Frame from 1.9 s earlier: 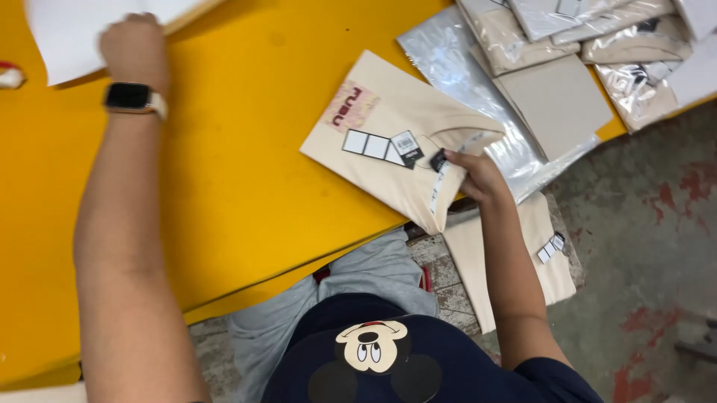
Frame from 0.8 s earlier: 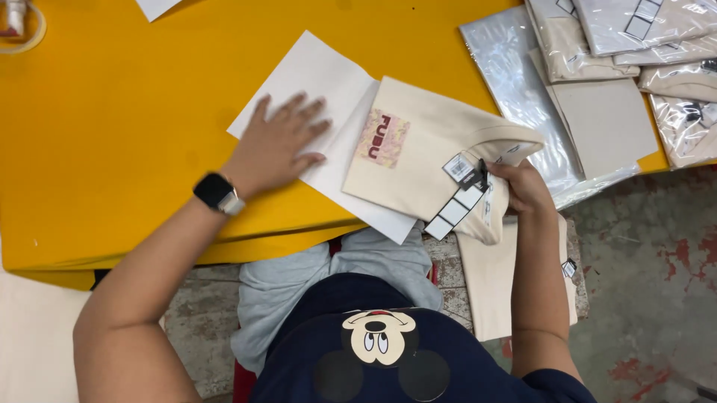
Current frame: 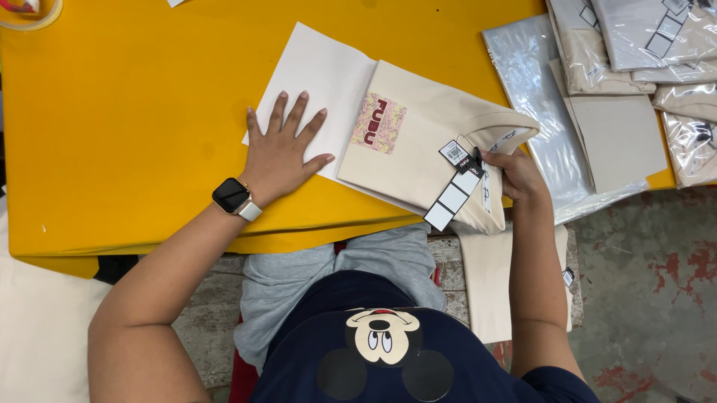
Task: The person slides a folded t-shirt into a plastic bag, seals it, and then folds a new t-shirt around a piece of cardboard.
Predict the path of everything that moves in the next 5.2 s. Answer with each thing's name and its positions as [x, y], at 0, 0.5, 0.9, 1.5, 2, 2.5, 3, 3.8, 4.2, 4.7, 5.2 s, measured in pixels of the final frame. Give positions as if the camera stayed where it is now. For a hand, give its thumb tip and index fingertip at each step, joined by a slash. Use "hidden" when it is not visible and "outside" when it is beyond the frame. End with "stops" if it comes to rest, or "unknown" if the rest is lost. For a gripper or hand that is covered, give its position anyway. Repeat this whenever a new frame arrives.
folded cream t-shirt with tags: [426, 146] [419, 144] [421, 144] [425, 148] [426, 141] [413, 133] [377, 135] [376, 141] [376, 150] [390, 170] [390, 170]
white paper sheet: [342, 112] [341, 112] [336, 108] [394, 96] [396, 123] [383, 106] [366, 94] [363, 94] [366, 105] [393, 130] [393, 130]
left hand: [333, 153]/[323, 115] [303, 103]/[270, 83] [299, 108]/[275, 82] [395, 117]/[388, 80] [464, 204]/[452, 160] [423, 205]/[426, 165] [376, 176]/[386, 146] [390, 110]/[371, 68] [372, 122]/[346, 81] [391, 138]/[376, 97] [392, 133]/[377, 92]
right hand: [481, 154]/[482, 136] [508, 155]/[553, 108] [451, 227]/[448, 136] [450, 185]/[461, 154] [431, 144]/[447, 129] [458, 199]/[463, 193] [423, 119]/[414, 119] [377, 93]/[374, 57] [393, 98]/[404, 64] [503, 39]/[504, 46] [525, 14]/[531, 19]

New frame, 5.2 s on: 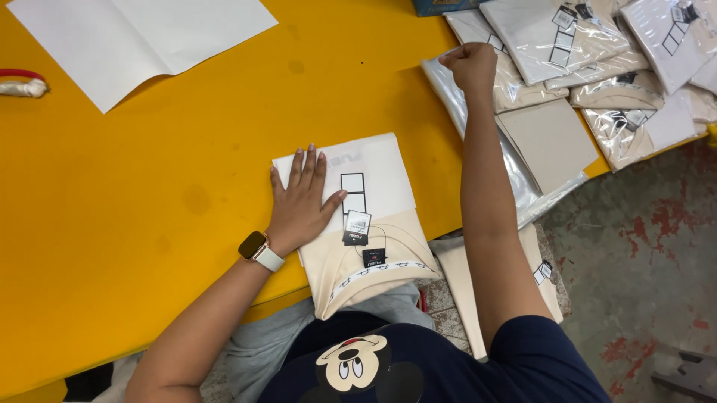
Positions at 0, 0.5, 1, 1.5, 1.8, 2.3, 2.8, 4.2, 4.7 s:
clear plastic bag: [499, 151] [499, 151] [499, 151] [499, 151] [493, 103] [492, 96] [480, 124] stops
left hand: [343, 191]/[322, 155] [342, 193]/[320, 154] [345, 153]/[340, 129] [424, 79]/[421, 83] [432, 73]/[427, 63] [424, 56]/[416, 48] [418, 66]/[411, 55] [405, 67]/[401, 48] [399, 59]/[398, 50]
right hand: [440, 58]/[446, 62] [400, 54]/[422, 51] [480, 152]/[489, 125] [482, 153]/[476, 130] [486, 152]/[480, 127] [485, 178]/[493, 140] [542, 207]/[526, 205] [533, 207]/[545, 216] [546, 212]/[554, 219]

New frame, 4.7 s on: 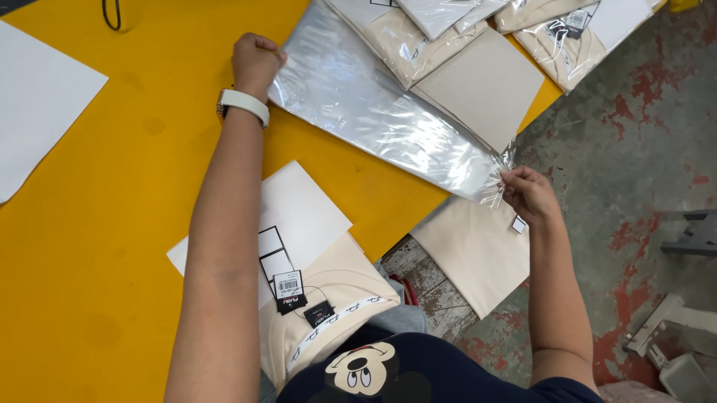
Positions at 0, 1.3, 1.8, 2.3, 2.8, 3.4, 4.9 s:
folded cream t-shirt with tags: [286, 266] [286, 266] [286, 266] [286, 266] [286, 266] [286, 266] [289, 284]
white paper sheet: [267, 233] [267, 233] [267, 233] [267, 233] [267, 233] [267, 233] [253, 269]
clear plastic bag: [383, 118] [378, 108] [142, 110] [61, 198] [109, 178] [178, 168] [191, 263]
left hand: [280, 58]/[274, 49] [291, 44]/[288, 43] [40, 88]/[40, 88] [127, 230]/[109, 225] [177, 195]/[152, 177] [176, 165]/[182, 158] [229, 361]/[231, 352]
right hand: [502, 172]/[512, 179] [482, 147]/[500, 130] [261, 134]/[245, 113] [217, 177]/[157, 156] [214, 143]/[205, 142] [258, 149]/[252, 150] [327, 266]/[300, 255]

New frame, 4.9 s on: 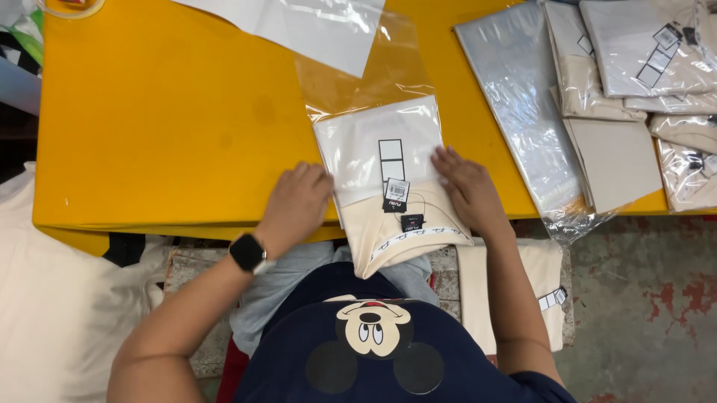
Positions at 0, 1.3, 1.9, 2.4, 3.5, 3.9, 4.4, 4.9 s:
folded cream t-shirt with tags: [389, 181] [350, 101] [340, 115] [346, 117] [349, 114] [348, 117] [349, 118] [345, 109]
white paper sheet: [381, 148] [330, 68] [322, 83] [326, 88] [330, 84] [329, 85] [328, 87] [325, 80]
clear plastic bag: [370, 101] [362, 119] [358, 132] [362, 132] [362, 130] [360, 128] [356, 130] [354, 121]
left hand: [324, 193]/[328, 190] [427, 238]/[448, 219] [439, 249]/[467, 232] [446, 254]/[467, 241] [308, 82]/[286, 38] [308, 84]/[287, 49] [307, 86]/[285, 48] [301, 75]/[286, 47]
right hand: [442, 178]/[429, 157] [458, 187]/[421, 170] [385, 207]/[395, 173] [363, 174]/[362, 145] [382, 203]/[371, 186] [395, 196]/[394, 177] [369, 199]/[365, 167] [351, 188]/[346, 144]

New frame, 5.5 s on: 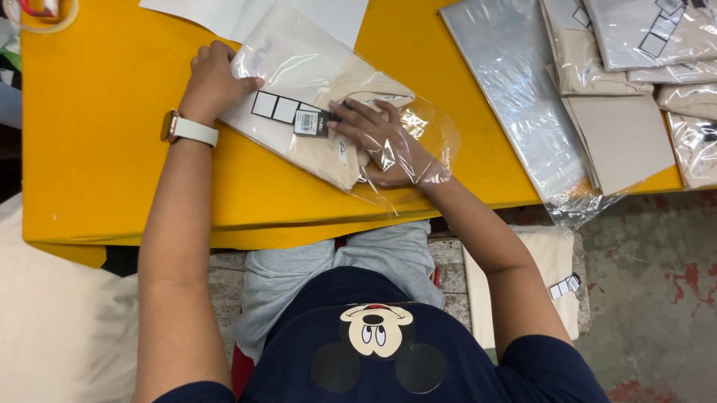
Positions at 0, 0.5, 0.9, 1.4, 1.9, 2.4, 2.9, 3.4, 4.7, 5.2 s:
folded cream t-shirt with tags: [314, 101] [312, 95] [314, 92] [313, 108] [317, 102] [314, 104] [343, 147] [349, 157] [370, 39] [368, 77]
white paper sheet: [286, 81] [284, 78] [288, 72] [282, 95] [288, 89] [286, 86] [348, 186] [368, 193] [366, 16] [365, 55]
clear plastic bag: [334, 110] [337, 108] [336, 103] [336, 119] [341, 115] [340, 115] [341, 133] [336, 141] [372, 57] [373, 90]
left hand: [260, 81]/[233, 60] [260, 78]/[236, 62] [242, 57]/[227, 45] outside [241, 63]/[216, 39] [242, 101]/[216, 67] [261, 146]/[244, 132] [274, 150]/[258, 135] [303, 94]/[306, 100] [349, 140]/[356, 96]
right hand: [356, 165]/[329, 125] [348, 155]/[336, 124] [370, 164]/[357, 121] [383, 181]/[366, 139] [380, 149]/[369, 117] [376, 176]/[349, 141] [473, 144]/[470, 132] [382, 90]/[372, 90] [443, 95]/[433, 97] [340, 215]/[335, 219]

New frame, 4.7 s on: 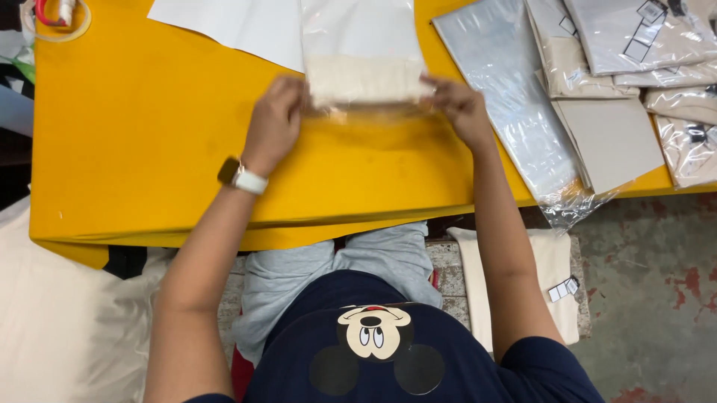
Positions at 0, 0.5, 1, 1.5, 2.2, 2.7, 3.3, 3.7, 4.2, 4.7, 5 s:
folded cream t-shirt with tags: [362, 45] [361, 80] [361, 80] [361, 80] [361, 80] [361, 80] [373, 124] [370, 124] [366, 122] [368, 114] [376, 103]
white paper sheet: [358, 25] [358, 61] [358, 61] [358, 61] [358, 61] [358, 61] [369, 101] [367, 102] [365, 100] [370, 92] [380, 79]
clear plastic bag: [364, 62] [366, 93] [363, 112] [366, 124] [370, 116] [375, 119] [372, 146] [370, 125] [366, 122] [368, 113] [376, 103]
left hand: [300, 97]/[302, 103] [344, 141]/[351, 99] [343, 147]/[345, 105] [340, 142]/[345, 101] [342, 147]/[347, 105] [344, 171]/[351, 125] [331, 222]/[347, 202] [313, 153]/[316, 161] [310, 142]/[305, 151] [314, 128]/[273, 107] [360, 119]/[352, 77]
right hand: [433, 98]/[423, 100] [336, 213]/[331, 217] [336, 183]/[329, 182] [316, 190]/[316, 194] [428, 241]/[436, 236] [447, 155]/[438, 119] [444, 212]/[423, 199] [440, 147]/[428, 155] [430, 137]/[426, 155] [423, 138]/[425, 158] [424, 136]/[425, 157]

